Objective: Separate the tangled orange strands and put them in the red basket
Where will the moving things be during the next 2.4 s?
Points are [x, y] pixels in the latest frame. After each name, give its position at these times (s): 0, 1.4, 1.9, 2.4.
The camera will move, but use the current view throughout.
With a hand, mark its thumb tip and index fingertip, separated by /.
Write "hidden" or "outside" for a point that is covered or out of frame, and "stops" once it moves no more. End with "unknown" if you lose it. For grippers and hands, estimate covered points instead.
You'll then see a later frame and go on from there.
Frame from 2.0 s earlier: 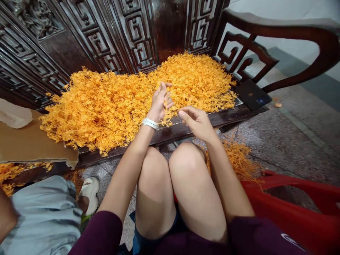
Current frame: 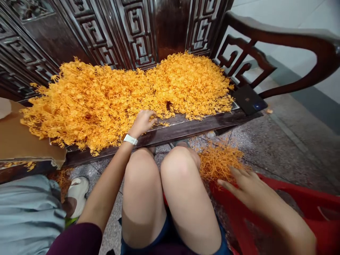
branching orange sprig: hidden hidden [102, 24] [150, 87]
right hand: [220, 179]/[224, 168] [173, 140]/[175, 127] [160, 122]/[162, 116] [146, 86]/[149, 87]

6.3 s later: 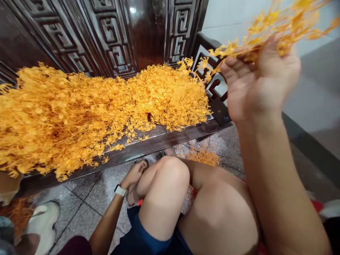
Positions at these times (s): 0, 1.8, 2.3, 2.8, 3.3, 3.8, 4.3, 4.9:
branching orange sprig: [260, 41] [143, 97] [142, 104] [149, 103] [163, 104] [184, 97] [207, 91] [192, 77]
right hand: [273, 27]/[262, 42] [149, 82]/[152, 88] unknown

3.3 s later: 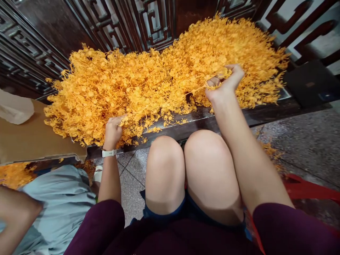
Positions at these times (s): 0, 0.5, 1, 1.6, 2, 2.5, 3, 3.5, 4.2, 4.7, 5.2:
branching orange sprig: [215, 81] [255, 65] [312, 49] [327, 13] outside [223, 60] [235, 69] [211, 74] [210, 71] [205, 76] [226, 73]
left hand: [121, 123]/[128, 116] [117, 125]/[123, 115] [116, 121]/[118, 116] [126, 126]/[115, 97] [220, 21]/[209, 37] [215, 45]/[205, 54] [234, 65]/[229, 66] [222, 40]/[228, 31] [193, 57]/[195, 46] unknown
right hand: [230, 63]/[229, 71] [268, 54]/[269, 61] [324, 39]/[321, 52] outside/[298, 25] outside/[247, 1] [240, 44]/[247, 42] [238, 62]/[248, 56] [211, 76]/[217, 69] [218, 76]/[230, 65] [216, 78]/[221, 79] [244, 62]/[250, 61]

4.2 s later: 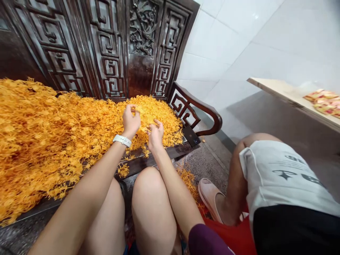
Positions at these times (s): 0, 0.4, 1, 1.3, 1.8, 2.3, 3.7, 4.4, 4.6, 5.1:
branching orange sprig: [144, 120] [143, 123] [152, 124] [155, 126] [154, 124] [155, 126] [125, 114] [145, 121] [148, 124] [151, 125]
right hand: [149, 125]/[154, 119] [148, 125]/[151, 126] [158, 121]/[160, 120] [161, 120]/[163, 121] [161, 119]/[163, 119] [161, 120]/[162, 121] [139, 143]/[134, 144] [145, 124]/[150, 118] [147, 125]/[150, 124] [151, 124]/[155, 120]

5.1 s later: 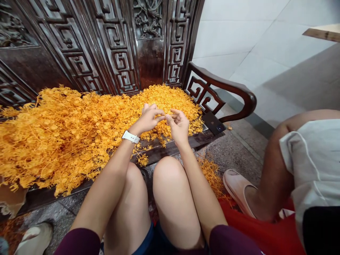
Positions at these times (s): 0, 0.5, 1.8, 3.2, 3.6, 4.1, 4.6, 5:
branching orange sprig: [166, 116] [163, 118] [152, 112] [133, 109] [145, 110] [146, 114] [129, 100] [131, 100]
left hand: [165, 116]/[165, 119] [160, 115]/[162, 121] [154, 103]/[155, 108] [133, 100]/[132, 105] [147, 97]/[148, 102] [148, 106]/[147, 106] [130, 91]/[129, 96] [132, 93]/[132, 97]
right hand: [166, 114]/[170, 111] [163, 119]/[162, 121] [144, 120]/[158, 104] [160, 107]/[146, 107] [144, 121]/[148, 115] [147, 125]/[153, 131] [153, 112]/[150, 110] [153, 117]/[157, 114]

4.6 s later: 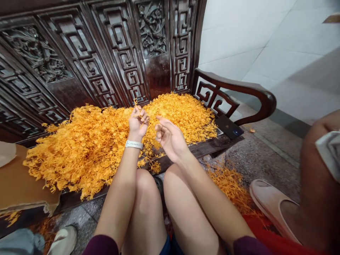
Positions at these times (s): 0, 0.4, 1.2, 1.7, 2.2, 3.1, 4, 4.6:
branching orange sprig: [140, 112] [141, 112] [164, 120] [146, 125] [144, 127] [138, 128] [141, 128] [142, 130]
left hand: [140, 105]/[139, 109] [141, 106]/[141, 109] [165, 114]/[162, 120] [142, 128]/[146, 124] [143, 134]/[143, 131] [138, 125]/[133, 129] [146, 125]/[143, 127] [143, 125]/[139, 124]
right hand: [161, 122]/[158, 120] [161, 126]/[165, 122] [165, 123]/[167, 112] [140, 115]/[146, 118] [146, 113]/[145, 121] [136, 128]/[142, 129] [143, 119]/[145, 127] [144, 118]/[146, 128]

